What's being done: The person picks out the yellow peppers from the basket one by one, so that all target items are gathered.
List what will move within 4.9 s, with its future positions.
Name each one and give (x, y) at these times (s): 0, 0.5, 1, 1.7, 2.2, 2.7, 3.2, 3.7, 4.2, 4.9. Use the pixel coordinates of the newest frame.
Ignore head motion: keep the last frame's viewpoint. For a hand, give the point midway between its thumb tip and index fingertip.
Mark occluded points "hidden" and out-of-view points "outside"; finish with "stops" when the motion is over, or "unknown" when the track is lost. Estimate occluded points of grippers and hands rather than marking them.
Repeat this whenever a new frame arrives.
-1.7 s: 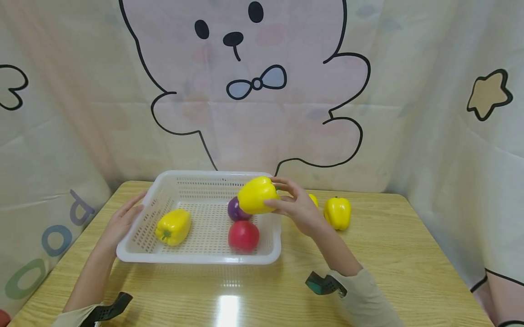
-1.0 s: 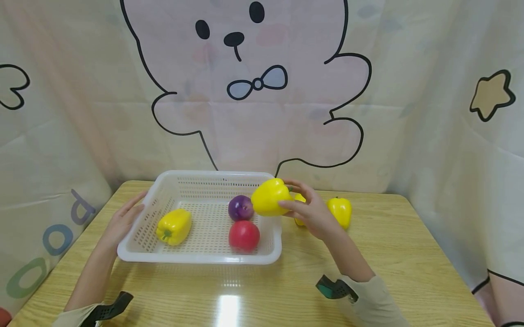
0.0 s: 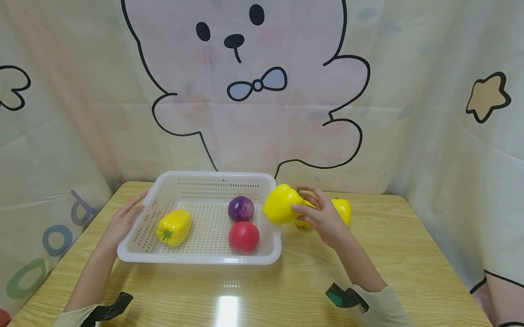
yellow bell pepper: (283, 204) (290, 207) (296, 210) (302, 217) (306, 221) (309, 223) (311, 226) (312, 229) (312, 232) (309, 239)
right hand: (300, 197) (306, 199) (311, 203) (317, 208) (321, 214) (324, 216) (322, 222) (323, 222) (323, 225) (321, 233)

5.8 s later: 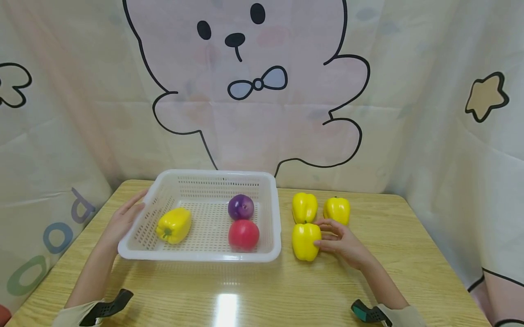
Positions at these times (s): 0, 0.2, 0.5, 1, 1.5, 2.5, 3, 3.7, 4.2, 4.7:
right hand: (319, 235) (319, 235) (320, 233) (322, 231) (322, 230) (330, 233) (334, 235) (333, 239) (328, 242) (321, 243)

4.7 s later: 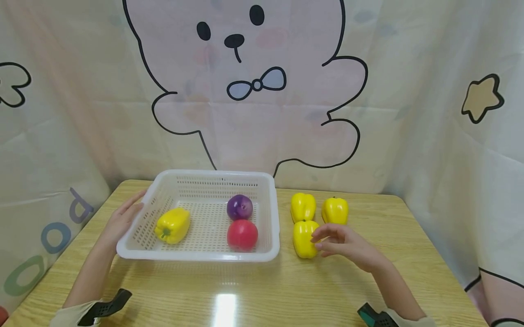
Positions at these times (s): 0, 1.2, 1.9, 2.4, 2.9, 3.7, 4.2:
right hand: (320, 242) (296, 233) (276, 218) (261, 207) (247, 200) (224, 191) (211, 189)

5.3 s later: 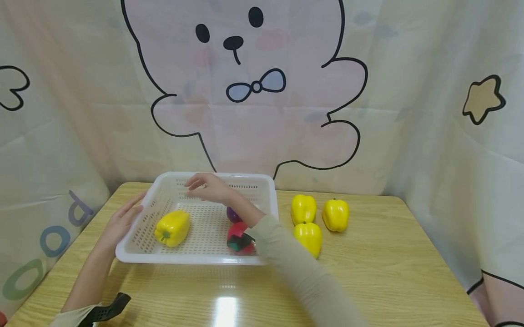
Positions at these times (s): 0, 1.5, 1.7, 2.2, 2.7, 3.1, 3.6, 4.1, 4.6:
yellow bell pepper: (172, 229) (172, 229) (172, 229) (172, 229) (172, 229) (174, 229) (176, 229) (176, 224) (179, 218)
right hand: (187, 192) (174, 208) (172, 212) (172, 221) (171, 223) (171, 224) (175, 224) (174, 219) (177, 212)

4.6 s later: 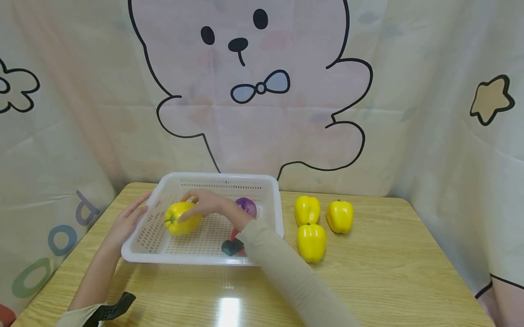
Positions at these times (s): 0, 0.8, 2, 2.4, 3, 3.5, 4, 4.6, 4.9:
yellow bell pepper: (183, 219) (190, 213) (198, 209) (199, 207) (204, 204) (211, 203) (218, 203) (224, 205) (227, 206)
right hand: (181, 212) (188, 207) (195, 202) (198, 201) (205, 197) (216, 195) (222, 192) (229, 193) (232, 193)

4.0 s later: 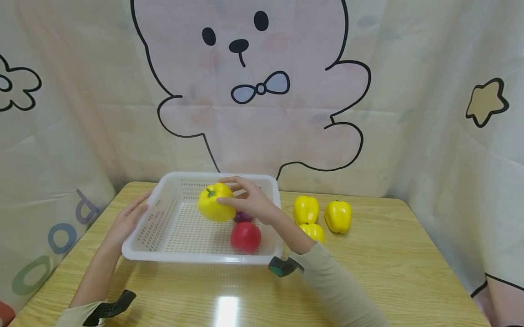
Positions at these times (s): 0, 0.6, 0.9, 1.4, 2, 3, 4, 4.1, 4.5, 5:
yellow bell pepper: (218, 202) (224, 204) (227, 205) (233, 204) (240, 204) (253, 208) (268, 211) (270, 211) (276, 212) (288, 213)
right hand: (222, 191) (229, 192) (232, 192) (239, 193) (248, 196) (262, 199) (279, 201) (280, 200) (287, 203) (299, 202)

